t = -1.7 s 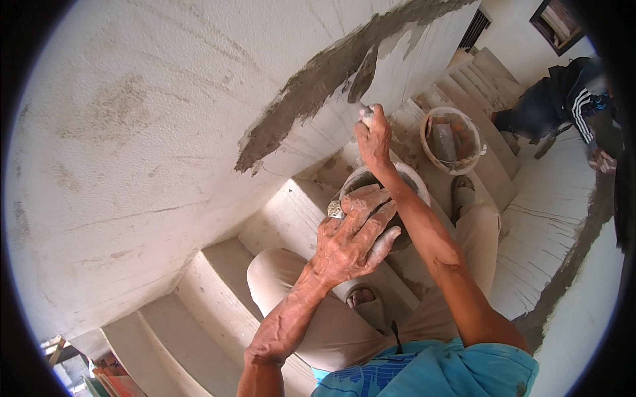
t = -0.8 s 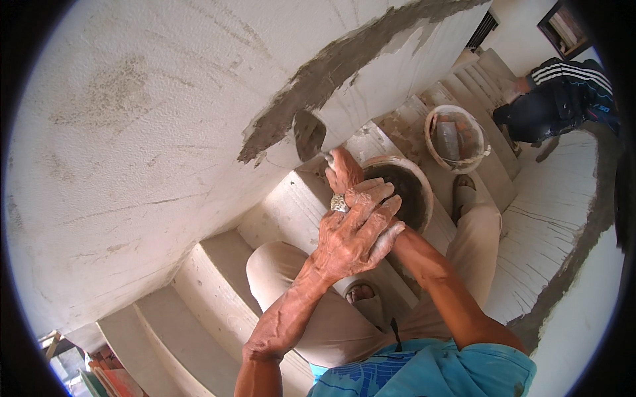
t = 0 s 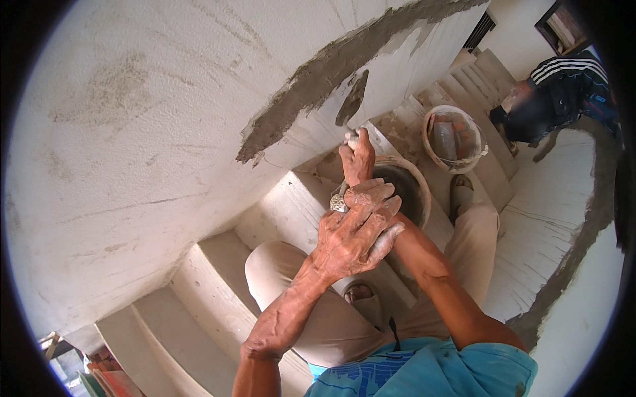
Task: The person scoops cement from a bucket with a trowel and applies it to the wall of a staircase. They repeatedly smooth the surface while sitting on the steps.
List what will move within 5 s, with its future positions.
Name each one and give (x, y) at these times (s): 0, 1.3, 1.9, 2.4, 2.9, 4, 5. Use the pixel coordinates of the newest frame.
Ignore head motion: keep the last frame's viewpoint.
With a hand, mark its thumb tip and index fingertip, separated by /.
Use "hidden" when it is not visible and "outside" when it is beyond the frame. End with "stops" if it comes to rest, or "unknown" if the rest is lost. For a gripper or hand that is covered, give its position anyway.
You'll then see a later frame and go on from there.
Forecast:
metal trowel with wooden handle: (350, 106) (326, 103) (315, 123) (324, 108) (322, 110) (304, 128) (271, 162)
right hand: (345, 146)/(349, 136) (332, 143)/(335, 131) (328, 156)/(332, 142) (331, 150)/(333, 137) (329, 149)/(333, 136) (314, 168)/(318, 155) (301, 189)/(301, 175)

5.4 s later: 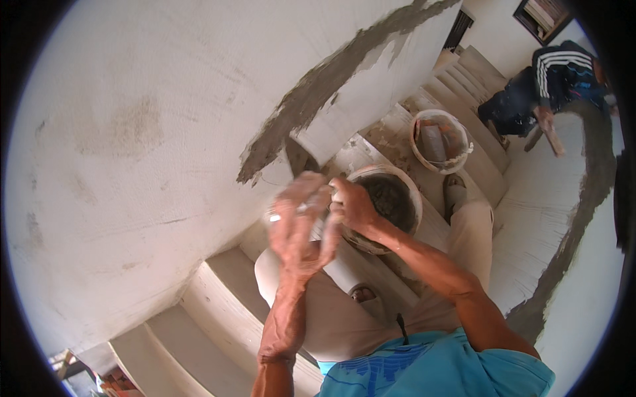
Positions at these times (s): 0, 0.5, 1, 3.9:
metal trowel with wooden handle: (302, 161) (338, 123) (326, 129) (313, 132)
right hand: (332, 197)/(333, 191) (340, 176)/(348, 164) (317, 179)/(323, 169) (304, 172)/(311, 165)

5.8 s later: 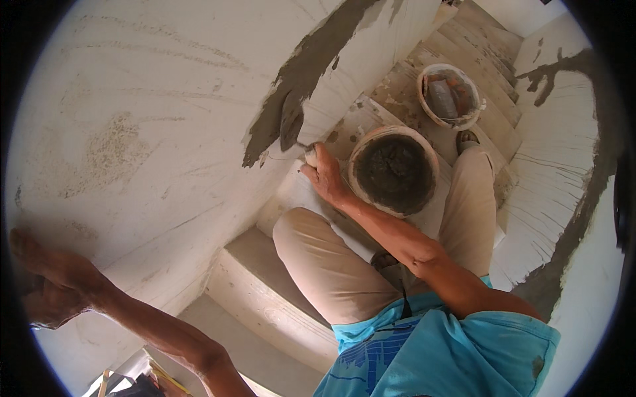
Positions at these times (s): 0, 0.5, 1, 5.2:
metal trowel with wooden handle: (290, 129) (290, 127) (294, 117) (387, 172)
right hand: (305, 165)/(313, 153) (309, 161)/(316, 148) (306, 156)/(314, 142) (424, 199)/(414, 189)

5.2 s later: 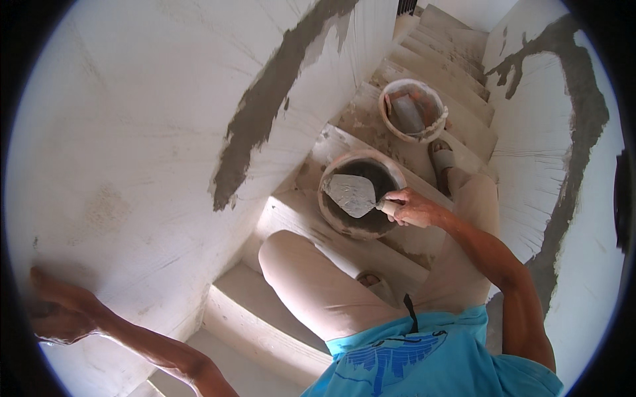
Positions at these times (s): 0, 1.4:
metal trowel with wooden handle: (356, 197) (369, 22)
right hand: (395, 217)/(384, 209) (382, 75)/(387, 53)

